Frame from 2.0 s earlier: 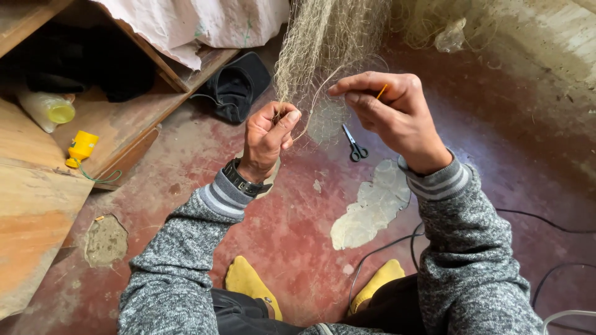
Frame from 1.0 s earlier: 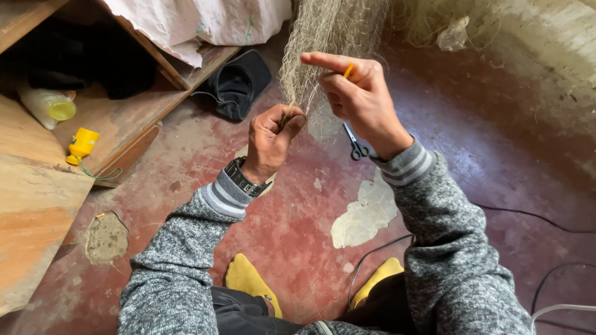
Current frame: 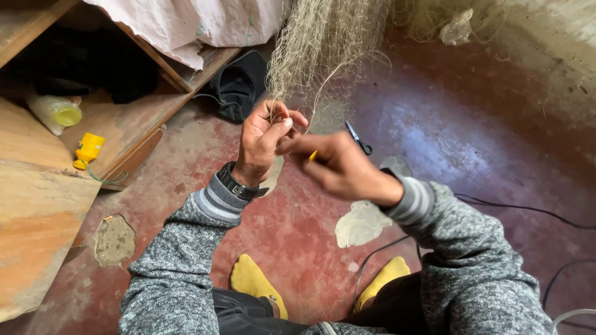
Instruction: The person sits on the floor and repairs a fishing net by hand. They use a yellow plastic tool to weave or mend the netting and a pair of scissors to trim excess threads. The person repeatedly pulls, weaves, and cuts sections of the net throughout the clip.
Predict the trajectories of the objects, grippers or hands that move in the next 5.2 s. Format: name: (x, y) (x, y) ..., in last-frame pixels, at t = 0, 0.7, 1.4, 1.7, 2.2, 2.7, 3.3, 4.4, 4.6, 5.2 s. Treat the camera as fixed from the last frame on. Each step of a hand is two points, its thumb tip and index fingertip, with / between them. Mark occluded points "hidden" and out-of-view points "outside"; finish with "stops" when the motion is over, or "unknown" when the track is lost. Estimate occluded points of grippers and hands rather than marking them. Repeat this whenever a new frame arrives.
yellow plastic netting needle: (313, 156) (310, 134) (307, 114) (308, 117) (298, 128) (325, 120) (312, 116) (311, 116) (312, 116) (351, 106)
left hand: (290, 121)/(284, 118) (285, 116)/(293, 128) (292, 119)/(299, 132) (289, 119)/(295, 132) (296, 124)/(300, 136) (289, 120)/(293, 130) (288, 119)/(295, 130) (288, 119)/(294, 130) (287, 118)/(293, 130) (281, 117)/(283, 113)
right hand: (303, 161)/(277, 161) (308, 145)/(303, 137) (310, 102)/(311, 104) (308, 104)/(308, 107) (299, 126)/(290, 123) (323, 117)/(314, 121) (318, 118)/(311, 120) (319, 117)/(309, 119) (319, 115)/(310, 116) (326, 116)/(322, 117)

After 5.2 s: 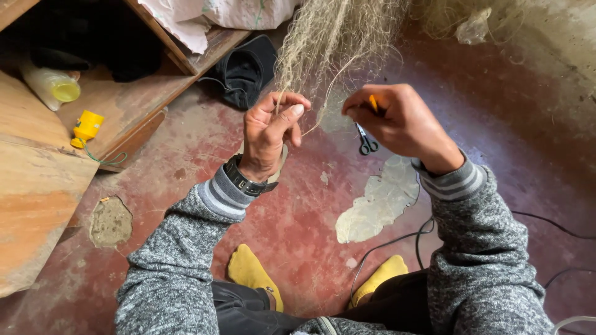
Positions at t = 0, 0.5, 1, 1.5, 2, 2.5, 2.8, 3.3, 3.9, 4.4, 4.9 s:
pale fishing net: (331, 39) (327, 38) (327, 38) (326, 41) (318, 38) (329, 38) (333, 45) (327, 35) (330, 38) (324, 39) (339, 48)
yellow plastic netting needle: (373, 102) (395, 112) (425, 113) (445, 42) (425, 39) (419, 145) (415, 204) (409, 297) stops
black-handled scissors: (365, 140) (365, 140) (365, 140) (365, 140) (365, 140) (365, 140) (365, 140) (365, 140) (373, 142) (385, 145) (353, 154)
left hand: (297, 109)/(299, 105) (293, 104)/(294, 99) (293, 105)/(294, 101) (298, 105)/(299, 104) (295, 102)/(292, 104) (302, 104)/(301, 106) (309, 105)/(308, 106) (308, 100)/(295, 113) (299, 100)/(292, 119) (297, 104)/(289, 119) (328, 113)/(315, 129)
right hand: (348, 112)/(343, 113) (359, 126)/(352, 130) (376, 131)/(370, 138) (391, 47)/(384, 50) (376, 39)/(366, 36) (335, 264)/(321, 246) (375, 262)/(382, 269) (380, 135)/(387, 124) (368, 155)/(380, 153) (387, 157)/(393, 149) (350, 170)/(356, 149)

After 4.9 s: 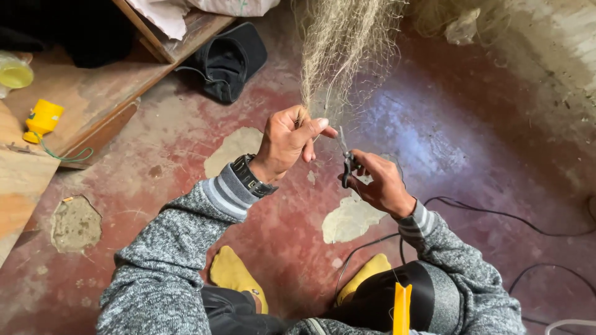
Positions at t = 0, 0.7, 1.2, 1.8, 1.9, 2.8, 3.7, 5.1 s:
pale fishing net: (340, 48) (344, 54) (349, 53) (336, 46) (335, 47) (338, 49) (343, 50) (355, 55)
yellow plastic netting needle: (401, 310) (401, 310) (401, 310) (401, 310) (401, 310) (332, 119) (340, 134) (277, 248)
black-handled scissors: (347, 160) (340, 165) (343, 169) (378, 188) stops
left hand: (326, 120)/(311, 136) (338, 125)/(322, 142) (336, 128)/(322, 143) (297, 114)/(292, 136) (296, 115)/(291, 137) (308, 122)/(306, 147) (312, 125)/(310, 151) (321, 125)/(328, 139)
right hand: (344, 176)/(350, 155) (337, 183)/(335, 159) (339, 181)/(337, 163) (373, 190)/(379, 182) (384, 165)/(387, 148) (340, 126)/(333, 129) (350, 146)/(348, 131) (305, 225)/(290, 229)

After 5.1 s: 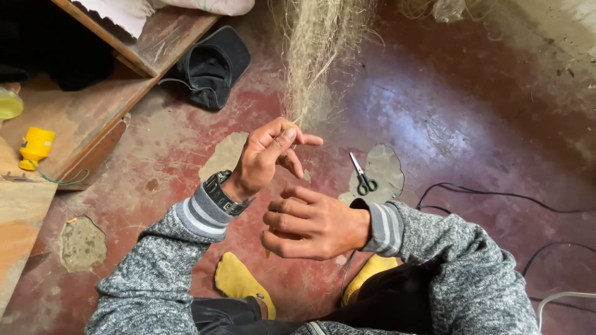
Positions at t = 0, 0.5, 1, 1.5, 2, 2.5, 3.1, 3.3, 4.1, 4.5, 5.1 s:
yellow plastic netting needle: (268, 253) (251, 292) (327, 121) (319, 124) (321, 126) (320, 140) (400, 119) (365, 128) (376, 109) (325, 177) (318, 188)
left hand: (293, 127)/(302, 140) (308, 149)/(306, 157) (299, 143)/(299, 150) (301, 144)/(302, 150) (303, 144)/(304, 152) (306, 148)/(308, 152) (303, 147)/(299, 155) (306, 151)/(302, 156) (303, 151)/(299, 154) (303, 154)/(301, 155) (307, 158)/(305, 156)
right hand: (275, 233)/(262, 238) (267, 284)/(236, 295) (341, 128)/(326, 121) (331, 127)/(322, 124) (331, 127)/(323, 124) (318, 146)/(321, 124) (396, 131)/(390, 129) (355, 143)/(350, 127) (352, 121)/(349, 124) (327, 175)/(309, 176) (326, 189)/(324, 196)

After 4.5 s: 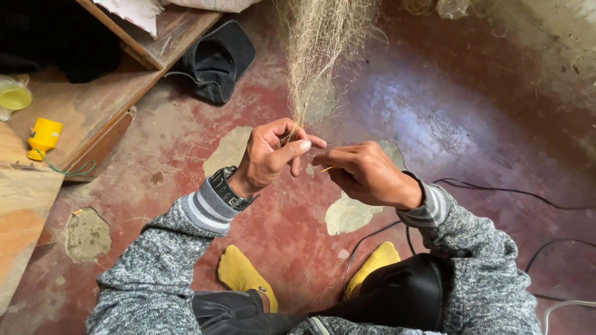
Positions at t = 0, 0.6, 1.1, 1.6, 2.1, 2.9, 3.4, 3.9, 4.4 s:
pale fishing net: (321, 51) (321, 50) (319, 46) (316, 46) (314, 45) (312, 38) (309, 21) (316, 16) (317, 19)
yellow plastic netting needle: (328, 168) (322, 180) (382, 140) (371, 71) (370, 61) (343, 114) (341, 121) (338, 124) (386, 124)
left hand: (307, 144)/(305, 145) (311, 146)/(309, 145) (306, 137)/(306, 130) (304, 137)/(304, 133) (301, 137)/(302, 127) (278, 112)/(280, 115) (268, 111)/(267, 114) (257, 98)/(258, 104) (273, 117)/(272, 108)
right hand: (331, 163)/(312, 164) (330, 177)/(327, 184) (372, 153)/(357, 150) (372, 67)/(357, 67) (368, 55)/(355, 56) (322, 121)/(323, 124) (323, 127)/(323, 131) (318, 129)/(318, 133) (387, 127)/(370, 125)

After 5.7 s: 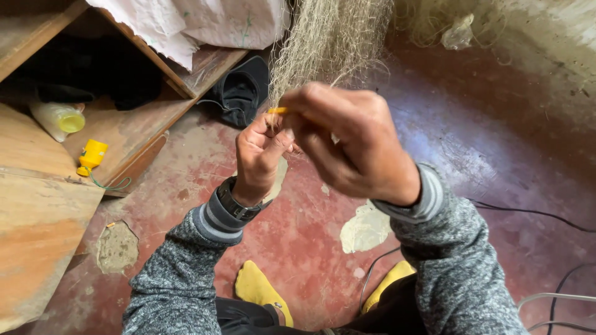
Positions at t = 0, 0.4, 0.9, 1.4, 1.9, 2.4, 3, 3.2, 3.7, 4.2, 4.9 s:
yellow plastic netting needle: (284, 111) (311, 110) (318, 120) (300, 125) (342, 116) (360, 143) (366, 185) (369, 189) (331, 235) (341, 126) (329, 138)
left hand: (291, 130)/(289, 129) (283, 123)/(286, 129) (290, 120)/(293, 125) (301, 114)/(302, 118) (300, 110)/(301, 118) (291, 108)/(300, 109) (283, 102)/(292, 115) (291, 109)/(293, 120) (290, 108)/(290, 120) (289, 111)/(292, 115) (283, 120)/(286, 126)
right hand: (303, 116)/(281, 121) (321, 106)/(305, 102) (314, 121)/(307, 115) (306, 116)/(300, 116) (347, 116)/(335, 122) (343, 154)/(333, 149) (353, 175)/(332, 166) (346, 184)/(334, 169) (321, 219)/(311, 203) (318, 133)/(309, 115) (310, 144)/(308, 147)

